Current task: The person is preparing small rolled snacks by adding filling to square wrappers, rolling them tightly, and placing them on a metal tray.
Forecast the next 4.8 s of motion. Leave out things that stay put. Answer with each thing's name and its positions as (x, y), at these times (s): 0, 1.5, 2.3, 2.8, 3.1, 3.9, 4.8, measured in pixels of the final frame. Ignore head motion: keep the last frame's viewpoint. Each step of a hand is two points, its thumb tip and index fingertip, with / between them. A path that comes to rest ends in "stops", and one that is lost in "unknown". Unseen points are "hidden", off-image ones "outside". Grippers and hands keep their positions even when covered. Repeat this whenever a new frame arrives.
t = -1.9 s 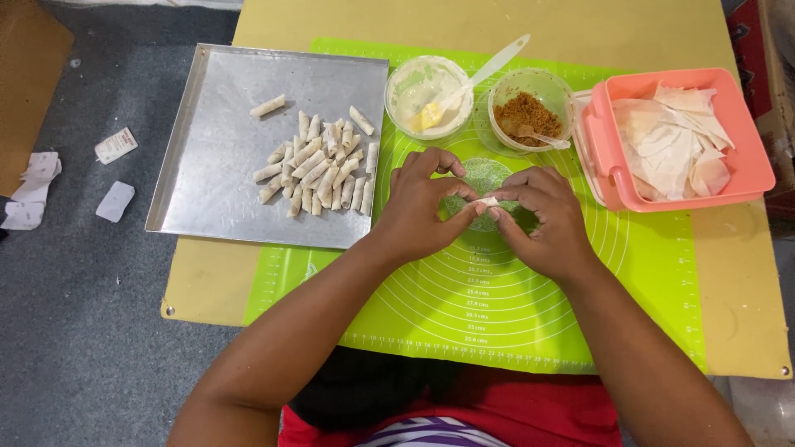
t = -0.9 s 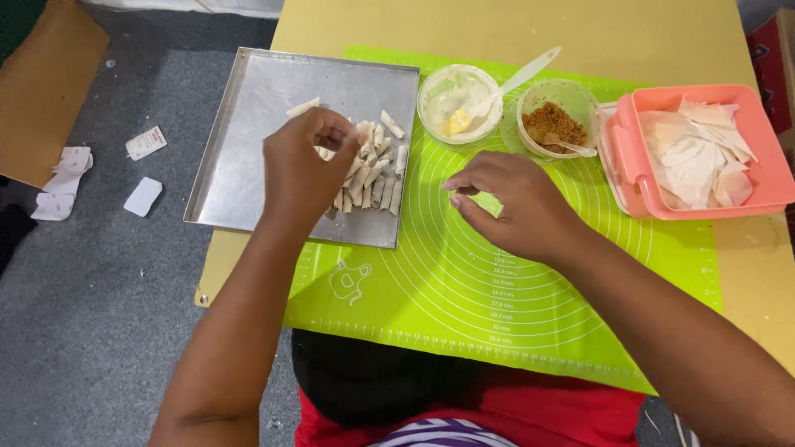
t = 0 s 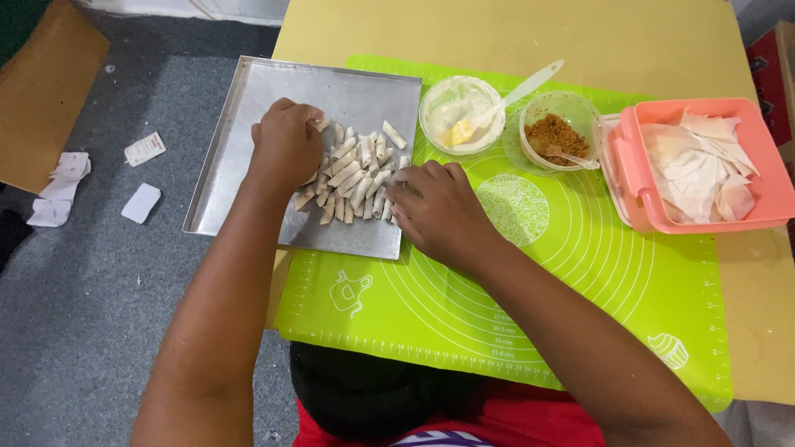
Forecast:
small rolled snack: (318, 124) (328, 142) stops
thin triangular pastry wrapper: hidden (697, 184) (659, 186) (530, 183) (505, 218) stops
left hand: (307, 126)/(318, 120) (655, 245)/(676, 204) (641, 203)/(655, 134) (513, 189)/(513, 178) (483, 193)/(483, 167) (483, 220)/(486, 202) (483, 227)/(486, 210)
right hand: (395, 208)/(390, 195) (689, 214)/(721, 198) (677, 170)/(666, 176) (535, 187)/(531, 185) (536, 206)/(532, 188) (548, 235)/(535, 233) (562, 234)/(535, 249)

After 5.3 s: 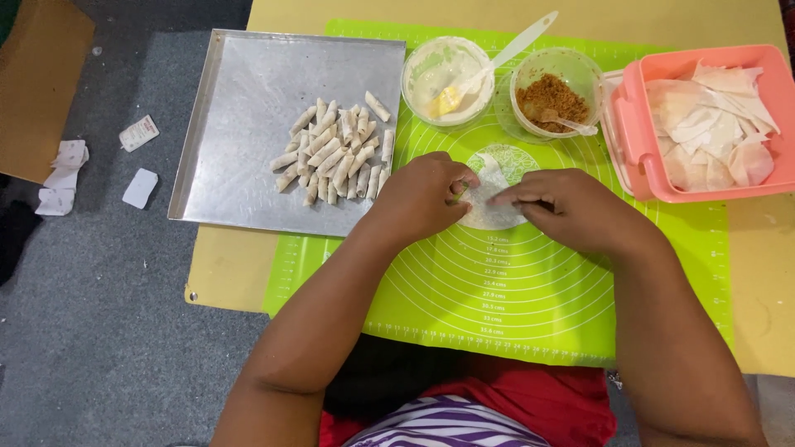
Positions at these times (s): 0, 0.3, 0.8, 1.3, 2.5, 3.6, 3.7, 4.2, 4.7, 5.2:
thin triangular pastry wrapper: (489, 199) (487, 201) (490, 204) (491, 208) (493, 209) (493, 203) (494, 202) (485, 183) (492, 199) (493, 199)
left hand: (464, 207)/(471, 178) (457, 211)/(467, 177) (456, 215)/(470, 198) (456, 214)/(475, 187) (458, 214)/(474, 188) (483, 205)/(482, 165) (491, 194)/(488, 168) (474, 177)/(473, 148) (481, 200)/(487, 170) (480, 196)/(483, 169)
right hand: (522, 205)/(496, 203) (511, 206)/(491, 206) (524, 211)/(504, 215) (529, 220)/(511, 220) (529, 214)/(512, 215) (529, 209)/(515, 213) (528, 210)/(514, 212) (527, 200)/(510, 195) (524, 201)/(507, 195) (516, 198)/(501, 188)

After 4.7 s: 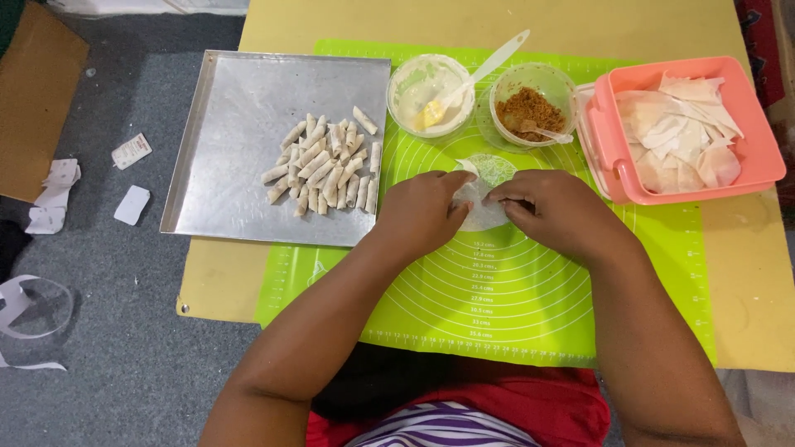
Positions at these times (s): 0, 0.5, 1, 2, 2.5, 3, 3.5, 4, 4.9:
clear plastic tub of white paste: (431, 96) (431, 96) (431, 96) (469, 146) (465, 145) (438, 125) (417, 97) (430, 91) (430, 91)
pastry brush with yellow bristles: (472, 81) (472, 81) (472, 81) (512, 155) (518, 147) (547, 144) (568, 133) (567, 136) (527, 152)
left hand: (465, 205)/(470, 176) (464, 201)/(466, 175) (399, 111)/(372, 97) (422, 142)/(425, 127) (420, 142)/(421, 127) (398, 133)/(395, 118) (384, 114)/(377, 99) (404, 126)/(393, 100) (450, 203)/(439, 196)
right hand: (506, 205)/(490, 200) (498, 202)/(485, 193) (495, 197)/(482, 186) (541, 151)/(529, 136) (548, 151)/(544, 147) (595, 133)/(580, 148) (620, 122)/(602, 128) (618, 119)/(604, 125) (563, 130)/(550, 140)

